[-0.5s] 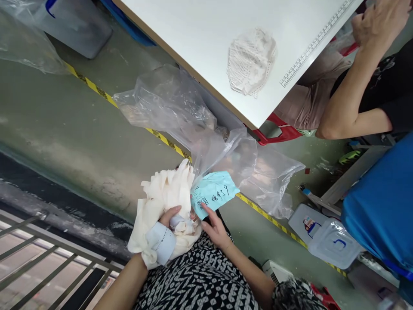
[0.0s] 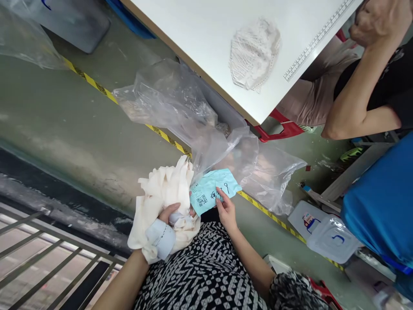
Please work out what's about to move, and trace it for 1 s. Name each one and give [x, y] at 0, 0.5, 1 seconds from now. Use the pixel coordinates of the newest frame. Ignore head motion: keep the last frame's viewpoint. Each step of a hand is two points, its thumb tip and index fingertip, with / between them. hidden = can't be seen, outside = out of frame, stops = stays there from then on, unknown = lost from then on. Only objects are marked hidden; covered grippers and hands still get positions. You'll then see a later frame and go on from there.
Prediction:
bundle of cream fabric pieces: [164, 208] [158, 212] [145, 228]
left hand: [238, 202]/[242, 200] [235, 200]/[238, 196] [226, 196]/[235, 195]
right hand: [270, 198]/[268, 188] [269, 196]/[268, 186] [277, 181]/[278, 171]

